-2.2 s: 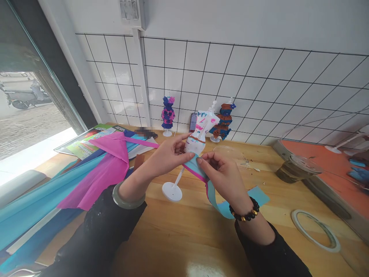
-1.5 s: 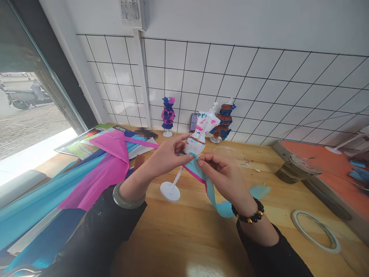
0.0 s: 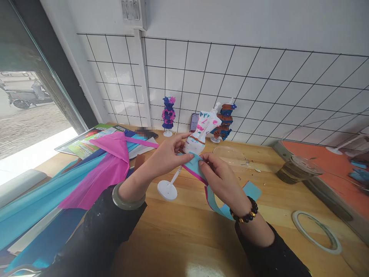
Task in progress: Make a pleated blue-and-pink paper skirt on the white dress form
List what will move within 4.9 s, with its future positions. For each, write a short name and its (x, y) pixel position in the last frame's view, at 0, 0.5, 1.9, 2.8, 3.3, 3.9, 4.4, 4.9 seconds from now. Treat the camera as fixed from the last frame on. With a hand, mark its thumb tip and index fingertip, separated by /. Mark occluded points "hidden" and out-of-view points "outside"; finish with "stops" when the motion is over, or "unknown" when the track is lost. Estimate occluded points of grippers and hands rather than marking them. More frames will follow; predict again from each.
white dress form on stand: (196, 144) (181, 136) (191, 148) (195, 150) (196, 150) (195, 149) (191, 145) (192, 145)
blue paper strip with pink edge: (199, 172) (194, 166) (204, 188) (207, 184) (209, 185) (208, 183) (208, 182) (194, 159)
left hand: (194, 157)/(196, 133) (181, 148)/(181, 125) (188, 161)/(193, 139) (193, 162)/(198, 139) (195, 164)/(200, 140) (197, 151)/(198, 144) (195, 154)/(193, 139) (197, 153)/(193, 143)
right hand: (201, 162)/(197, 166) (199, 170)/(194, 175) (192, 166)/(190, 167) (194, 163)/(199, 164) (194, 164)/(203, 165) (197, 162)/(200, 163) (203, 156)/(205, 161) (194, 168)/(188, 166)

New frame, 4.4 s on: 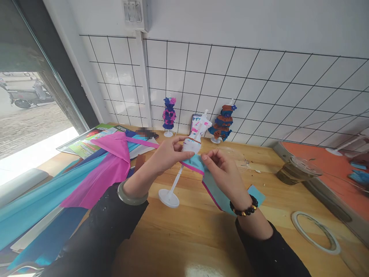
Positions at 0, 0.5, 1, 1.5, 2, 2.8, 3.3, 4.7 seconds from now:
blue paper strip with pink edge: (209, 182) (195, 159) (194, 160) (194, 162) (206, 176) (210, 181) stops
left hand: (196, 154)/(193, 140) (198, 153)/(193, 144) (197, 152)/(192, 142) (198, 153)/(193, 143) (201, 157)/(199, 140) stops
right hand: (203, 156)/(205, 161) (194, 168)/(189, 166) (194, 170)/(189, 169) (193, 172)/(186, 171) (207, 155)/(202, 165) (200, 163)/(199, 165) (202, 160)/(198, 165) (203, 164)/(196, 164)

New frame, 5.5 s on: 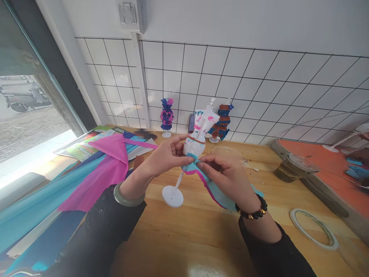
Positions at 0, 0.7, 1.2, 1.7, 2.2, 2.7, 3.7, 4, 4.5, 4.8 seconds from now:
white dress form on stand: (195, 146) (196, 146) (190, 144) (189, 144) (186, 141) (195, 147) (202, 154) (214, 149) (217, 141) (216, 140)
blue paper strip with pink edge: (208, 180) (205, 174) (199, 166) (191, 160) (190, 160) (200, 172) (202, 178) (210, 177) (212, 166) (211, 164)
left hand: (195, 160)/(196, 137) (196, 160)/(198, 139) (196, 153)/(192, 139) (195, 150)/(193, 142) (192, 148)/(192, 142) (200, 157)/(202, 148) (181, 134)/(199, 150) (188, 144)/(194, 149) (199, 161)/(197, 165) (201, 162)/(197, 166)
right hand: (200, 165)/(196, 166) (199, 161)/(199, 163) (201, 162)/(201, 156) (193, 171)/(186, 171) (196, 172)/(188, 168) (200, 157)/(203, 143) (204, 164)/(206, 138) (216, 162)/(216, 137) (217, 151)/(227, 131) (215, 148)/(226, 132)

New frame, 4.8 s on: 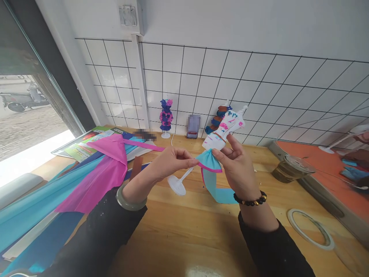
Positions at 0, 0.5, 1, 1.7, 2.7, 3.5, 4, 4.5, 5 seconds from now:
white dress form on stand: (214, 142) (201, 148) (199, 150) (193, 143) (194, 145) (197, 146) (198, 146) (197, 147) (193, 145)
blue paper strip with pink edge: (210, 165) (202, 174) (204, 173) (196, 164) (195, 167) (198, 167) (198, 168) (197, 168) (195, 165)
left hand: (199, 162)/(196, 167) (202, 163)/(199, 144) (201, 161)/(198, 144) (193, 151)/(194, 139) (195, 157)/(196, 141) (198, 159)/(201, 144) (197, 159)/(201, 143) (199, 156)/(202, 147) (198, 153)/(199, 148)
right hand: (214, 149)/(225, 133) (201, 155)/(214, 135) (211, 147)/(209, 138) (201, 157)/(199, 152) (202, 161)/(197, 162) (202, 158)/(201, 161) (202, 159)/(201, 161) (200, 160)/(208, 160) (204, 158)/(204, 153)

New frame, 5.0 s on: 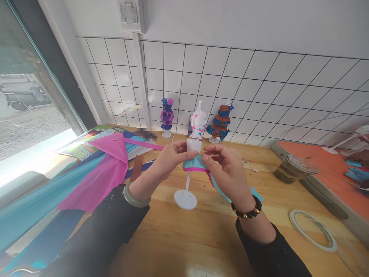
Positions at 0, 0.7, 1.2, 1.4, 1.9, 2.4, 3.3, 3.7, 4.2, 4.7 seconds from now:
left hand: (199, 153)/(200, 147) (195, 148)/(196, 152) (194, 150)/(190, 132) (195, 152)/(194, 135) (195, 154)/(199, 142) (193, 156)/(195, 135) (194, 156)/(194, 132) (196, 156)/(193, 132) (195, 157)/(189, 131) (196, 159)/(190, 132)
right hand: (205, 157)/(205, 152) (197, 170)/(189, 174) (215, 156)/(204, 152) (202, 160)/(200, 154) (202, 160)/(198, 164) (199, 165)/(198, 167) (199, 161)/(196, 162) stops

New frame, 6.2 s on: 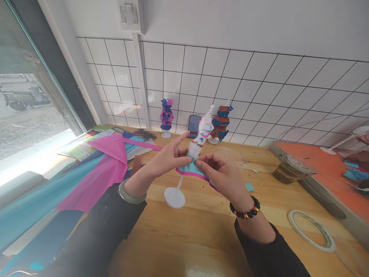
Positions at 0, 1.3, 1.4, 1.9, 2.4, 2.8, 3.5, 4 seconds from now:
white dress form on stand: (194, 149) (189, 143) (189, 143) (190, 144) (190, 143) (190, 143) (193, 150) (192, 152)
blue paper strip with pink edge: (194, 169) (195, 162) (189, 160) (191, 161) (192, 161) (191, 161) (197, 177) (196, 176)
left hand: (194, 159)/(190, 132) (192, 149)/(188, 134) (192, 148)/(189, 135) (195, 150)/(195, 141) (195, 148)/(193, 138) (194, 148)/(189, 134) (192, 160)/(194, 132) (189, 160)/(193, 134)
right hand: (196, 162)/(196, 164) (194, 168)/(196, 157) (194, 168)/(192, 161) (195, 172)/(188, 174) (195, 171)/(188, 172) (194, 174)/(188, 175) (197, 168)/(197, 165) (200, 165)/(199, 173)

